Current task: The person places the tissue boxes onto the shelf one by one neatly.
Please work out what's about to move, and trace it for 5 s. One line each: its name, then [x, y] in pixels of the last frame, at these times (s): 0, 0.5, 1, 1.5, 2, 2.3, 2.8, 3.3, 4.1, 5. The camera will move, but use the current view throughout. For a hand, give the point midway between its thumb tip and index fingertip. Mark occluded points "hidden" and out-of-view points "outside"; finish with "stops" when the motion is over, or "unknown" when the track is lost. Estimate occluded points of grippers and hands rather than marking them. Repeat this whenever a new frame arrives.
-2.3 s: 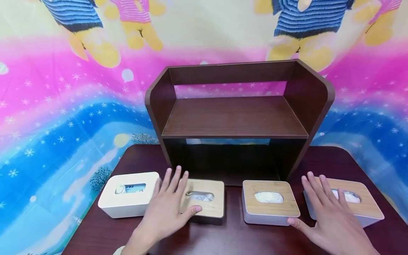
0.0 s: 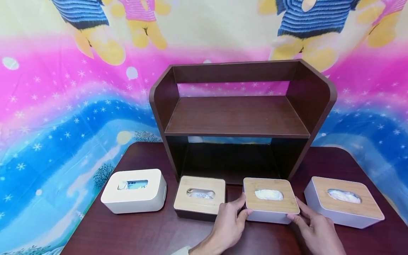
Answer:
small white tissue box with bamboo lid: [270, 200] [269, 195] [264, 182] [259, 167] [258, 161] [259, 163] stops
left hand: [252, 201] [250, 196] [245, 182] [241, 167] [243, 163] [244, 164] [245, 164] [245, 161] [220, 158] [190, 185]
right hand: [295, 205] [295, 200] [289, 186] [282, 172] [280, 163] [281, 165] [281, 166] [281, 164] [263, 167] [228, 194]

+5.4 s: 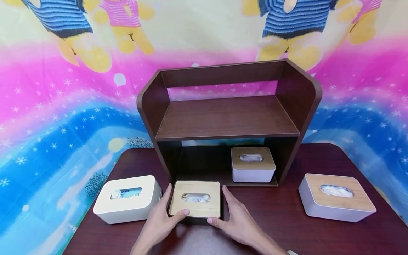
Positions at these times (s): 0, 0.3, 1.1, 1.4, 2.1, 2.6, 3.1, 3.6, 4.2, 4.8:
dark tissue box with wooden lid: [196, 202] [196, 202] [196, 201] [197, 198] [200, 180] [201, 167] [200, 167] [201, 167] [199, 167] [202, 167]
left hand: [181, 197] [179, 202] [177, 206] [178, 204] [182, 184] [184, 170] [184, 168] [185, 170] [186, 168] [174, 179]
right hand: [218, 202] [217, 205] [220, 207] [221, 204] [226, 183] [226, 169] [224, 168] [223, 169] [221, 167] [199, 178]

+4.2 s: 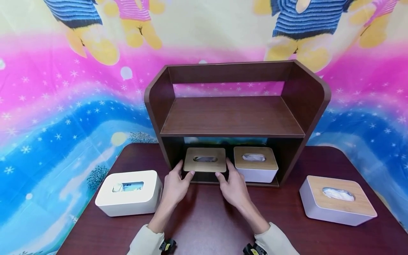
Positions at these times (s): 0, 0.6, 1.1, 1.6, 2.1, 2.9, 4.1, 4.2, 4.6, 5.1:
dark tissue box with wooden lid: [205, 164] [217, 164] stops
all-white rounded tissue box: [128, 193] [128, 193] [128, 193] [128, 193] [131, 193] [140, 196] [191, 187] [194, 185] [203, 178] [201, 167]
left hand: [189, 165] [178, 175] [145, 177] [114, 183] [104, 194] [117, 201] [164, 190] [168, 188] [175, 179] [170, 166]
right hand: [224, 165] [202, 175] [186, 183] [171, 192] [159, 194] [166, 190] [219, 186] [223, 185] [232, 178] [234, 168]

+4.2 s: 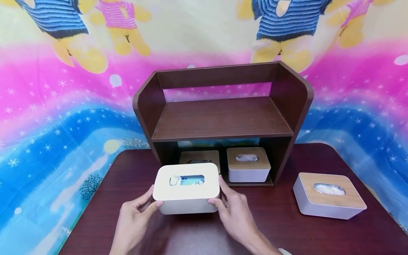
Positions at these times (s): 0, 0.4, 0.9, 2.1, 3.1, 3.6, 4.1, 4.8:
all-white rounded tissue box: [187, 188] [195, 181] [191, 170] [184, 133] [188, 108] stops
left hand: [160, 193] [167, 184] [161, 170] [146, 129] [155, 105] [157, 105] [157, 105] [160, 120]
right hand: [215, 186] [224, 180] [224, 169] [224, 128] [221, 99] [220, 100] [220, 100] [225, 116]

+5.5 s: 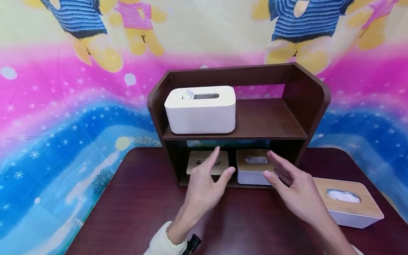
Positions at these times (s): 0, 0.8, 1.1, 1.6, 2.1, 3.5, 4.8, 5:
large white tissue box with bamboo lid: [344, 203] [344, 203] [344, 203] [344, 203] [341, 202] [333, 206] [270, 184] [266, 182]
left hand: [229, 157] [275, 180] [295, 187] [322, 199] [323, 199] [315, 210] [246, 183] [242, 181]
right hand: [269, 161] [308, 178] [328, 181] [363, 188] [372, 200] [369, 211] [293, 188] [289, 186]

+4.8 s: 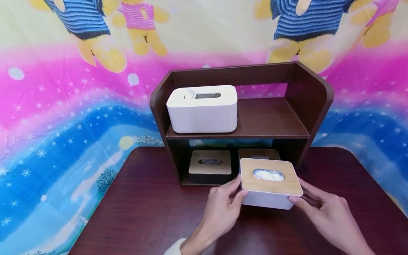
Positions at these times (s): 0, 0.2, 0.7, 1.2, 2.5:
large white tissue box with bamboo lid: [270, 183] [266, 181] [265, 177] [270, 171] [285, 124]
left hand: [248, 182] [244, 180] [242, 177] [244, 170] [254, 120]
right hand: [295, 188] [291, 185] [292, 181] [298, 175] [323, 119]

